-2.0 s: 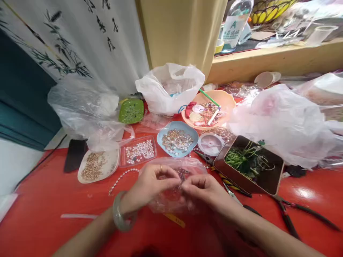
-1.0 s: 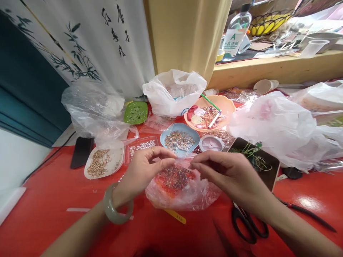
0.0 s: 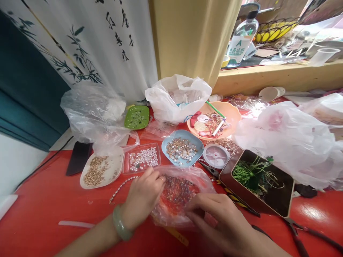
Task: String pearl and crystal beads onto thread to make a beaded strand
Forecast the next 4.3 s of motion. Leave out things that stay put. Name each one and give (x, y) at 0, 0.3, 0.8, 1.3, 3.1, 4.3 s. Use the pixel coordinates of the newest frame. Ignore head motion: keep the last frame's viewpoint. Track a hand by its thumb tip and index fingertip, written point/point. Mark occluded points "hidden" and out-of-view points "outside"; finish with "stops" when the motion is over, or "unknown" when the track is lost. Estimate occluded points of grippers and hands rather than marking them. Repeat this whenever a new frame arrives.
thin clear beading thread: (185, 212) (184, 215) (185, 202) (185, 200) (182, 197) (188, 196)
left hand: (162, 182)/(163, 186) (160, 180)/(162, 186) (166, 182)/(165, 188) (161, 183)/(166, 187) (118, 163)/(116, 166) (188, 185)/(184, 184)
right hand: (190, 211)/(187, 218) (190, 214)/(186, 221) (190, 202)/(187, 210) (190, 202)/(186, 209) (184, 196)/(183, 204) (191, 199)/(197, 207)

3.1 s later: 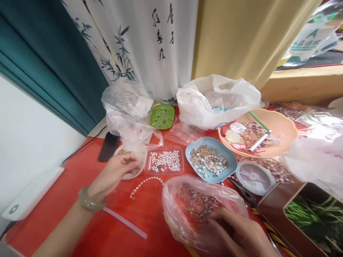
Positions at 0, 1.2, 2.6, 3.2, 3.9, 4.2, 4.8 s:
thin clear beading thread: (207, 218) (219, 223) (212, 212) (211, 212) (210, 213) (210, 213) (209, 217)
left hand: (143, 163)/(141, 165) (220, 210)/(213, 206) (178, 191)/(187, 192) (182, 190)/(185, 194) (182, 187)/(187, 192) (187, 192)/(188, 196) (199, 206)/(198, 205)
right hand: (210, 219)/(208, 227) (223, 228)/(231, 243) (217, 216)/(212, 221) (216, 215)/(212, 221) (214, 215)/(211, 221) (216, 215)/(211, 220) (215, 219)/(214, 229)

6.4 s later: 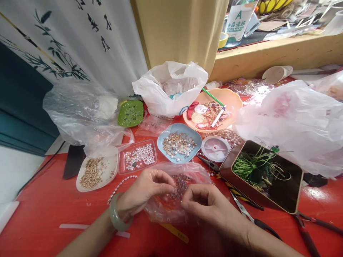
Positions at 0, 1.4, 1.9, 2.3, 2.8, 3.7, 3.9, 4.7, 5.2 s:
thin clear beading thread: (180, 197) (179, 197) (180, 197) (180, 196) (179, 197) (180, 198) (181, 195) (199, 114) (236, 74)
small crystal bead: (176, 188) (176, 187) (178, 189) (178, 187) (177, 188) (180, 196) hidden hidden hidden
left hand: (177, 190)/(175, 188) (178, 187)/(176, 186) (179, 189)/(176, 188) (179, 187)/(178, 185) (180, 189)/(177, 187) (181, 193)/(179, 196) (181, 194)/(180, 197) (196, 142)/(198, 131) (190, 133)/(197, 132)
right hand: (183, 205)/(189, 213) (182, 203)/(187, 211) (182, 203)/(188, 211) (182, 201)/(188, 210) (182, 203)/(187, 211) (177, 201)/(175, 200) (179, 196)/(176, 199) (209, 97)/(206, 115) (291, 16)/(282, 38)

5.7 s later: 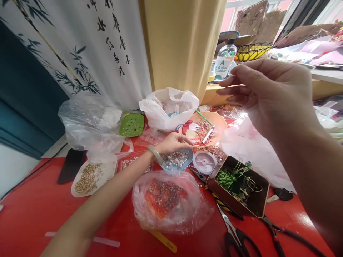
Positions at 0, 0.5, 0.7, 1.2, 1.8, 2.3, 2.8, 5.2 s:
thin clear beading thread: (222, 86) (263, 58) (281, 49) (320, 48) (301, 51) (328, 40) (287, 65) (297, 37)
left hand: (193, 148)/(194, 147) (182, 156)/(185, 151) (175, 159)/(178, 154) (169, 148)/(175, 149) (183, 154)/(186, 151) (180, 145)/(181, 146) (163, 141)/(166, 139) (165, 154)/(168, 154)
right hand: (235, 71)/(233, 76) (271, 49)/(274, 53) (284, 45)/(290, 47) (322, 46)/(335, 46) (303, 52)/(313, 53) (326, 40)/(332, 43) (293, 62)/(294, 64) (302, 36)/(309, 37)

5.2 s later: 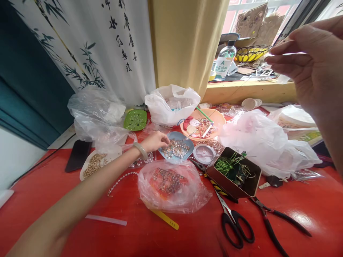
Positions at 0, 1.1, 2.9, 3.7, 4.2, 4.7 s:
thin clear beading thread: (284, 40) (235, 68) hidden hidden hidden hidden
bunch of green wire stems: (230, 166) (230, 166) (230, 166) (230, 166) (230, 166) (223, 166)
left hand: (168, 146)/(170, 146) (188, 120)/(189, 119) (193, 122)/(195, 126) (234, 127)/(233, 130) (279, 151)/(274, 146) (234, 165)/(236, 170)
right hand: (288, 39)/(292, 40) (243, 64)/(238, 72) unknown

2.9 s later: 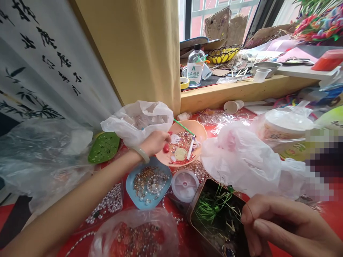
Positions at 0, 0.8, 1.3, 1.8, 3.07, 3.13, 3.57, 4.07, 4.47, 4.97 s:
bunch of green wire stems: (215, 205) (215, 205) (215, 205) (204, 207) (212, 193) (212, 195) (212, 195) (213, 194) (217, 205) (225, 224)
left hand: (167, 142)/(171, 146) (203, 160)/(204, 161) (267, 218)/(257, 202) (207, 233)/(208, 247) (208, 244)/(210, 246) (205, 243)/(209, 245) (197, 240)/(205, 240) (208, 237)/(209, 235) (196, 240)/(205, 236) (177, 187)/(171, 190)

